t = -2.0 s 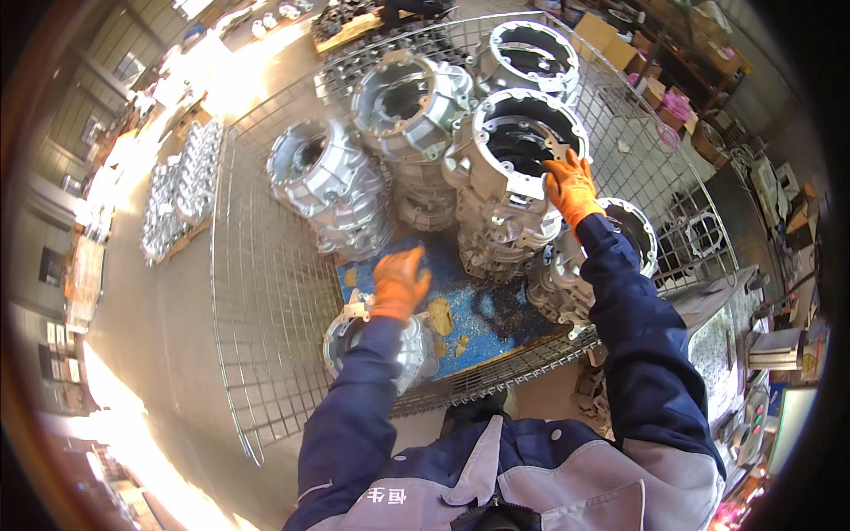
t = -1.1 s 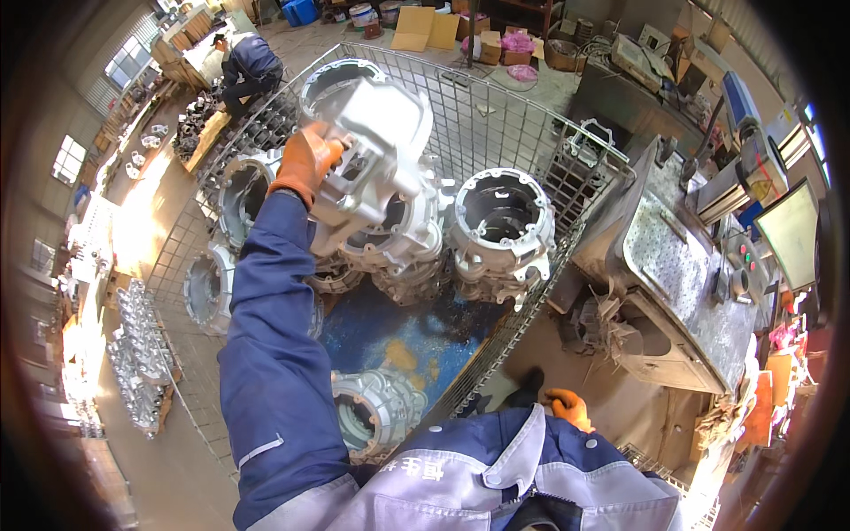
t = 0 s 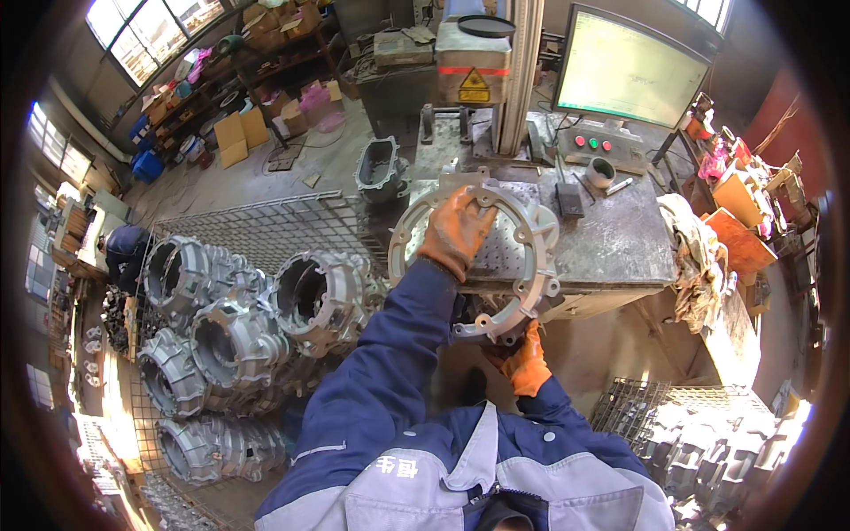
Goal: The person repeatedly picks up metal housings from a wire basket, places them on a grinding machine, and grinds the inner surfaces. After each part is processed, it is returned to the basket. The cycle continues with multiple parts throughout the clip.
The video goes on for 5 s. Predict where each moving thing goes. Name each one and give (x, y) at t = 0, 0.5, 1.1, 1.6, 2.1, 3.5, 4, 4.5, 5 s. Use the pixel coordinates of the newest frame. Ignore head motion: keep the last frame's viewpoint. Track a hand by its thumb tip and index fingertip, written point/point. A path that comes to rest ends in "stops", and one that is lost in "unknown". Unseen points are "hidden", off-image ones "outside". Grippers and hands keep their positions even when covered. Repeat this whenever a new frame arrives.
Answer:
silver cast metal housing: (474, 260) (468, 234) (470, 229) (472, 230) (473, 229) stops
left hand: (465, 188)/(473, 184) (474, 174)/(476, 169) (502, 282)/(485, 260) (507, 276)/(492, 259) (508, 276)/(492, 258) (509, 278)/(494, 257) stops
right hand: (534, 317)/(502, 318) (515, 290)/(490, 300) (520, 295)/(499, 295) (522, 294)/(507, 298) (521, 292)/(508, 297) (557, 278)/(563, 267) (536, 376)/(544, 375) (534, 377)/(545, 377) (518, 321)/(510, 326)

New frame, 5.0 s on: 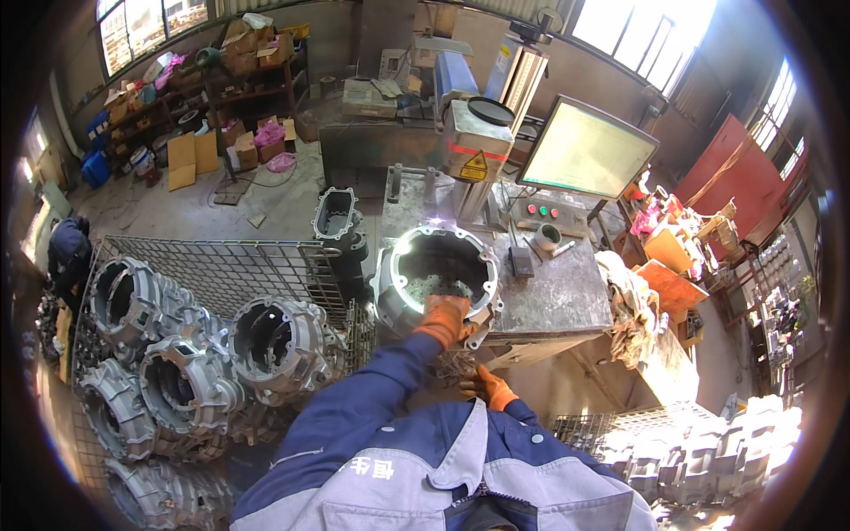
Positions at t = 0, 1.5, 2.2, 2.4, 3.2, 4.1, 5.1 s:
silver cast metal housing: (438, 281) (431, 286) (429, 285) (409, 301) outside outside outside
left hand: (474, 326)/(461, 310) (469, 337)/(454, 321) (483, 321)/(463, 319) (478, 330)/(457, 329) outside outside outside
right hand: (477, 368)/(467, 374) (467, 352)/(450, 354) (475, 358)/(460, 353) (491, 363)/(480, 355) outside outside (106, 435)/(104, 415)

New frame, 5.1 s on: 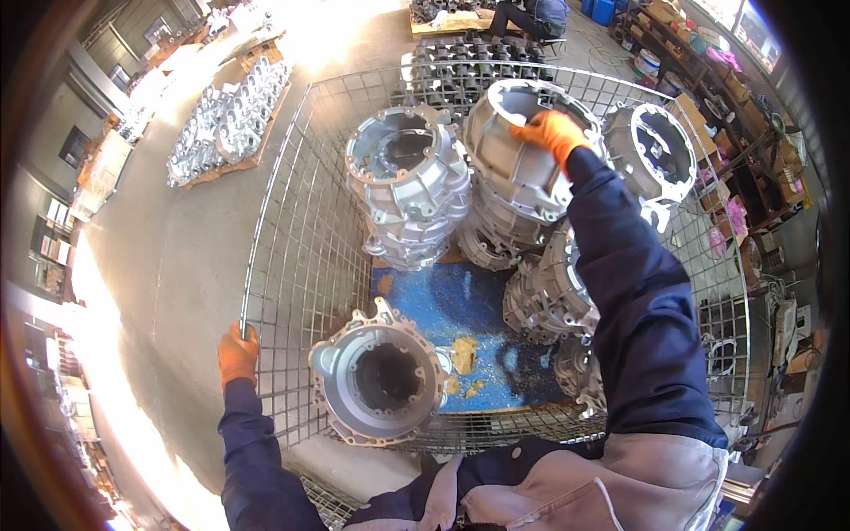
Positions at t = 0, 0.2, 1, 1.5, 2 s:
silver cast metal housing: (531, 143) (546, 147) (592, 526) (675, 529) (691, 487)
left hand: (249, 328)/(245, 332) (249, 325)/(245, 327) (529, 499)/(556, 453) outside/(677, 499) (650, 493)/(679, 460)
right hand: (514, 137)/(532, 132) (569, 101)/(570, 120) outside outside (686, 496)/(679, 504)

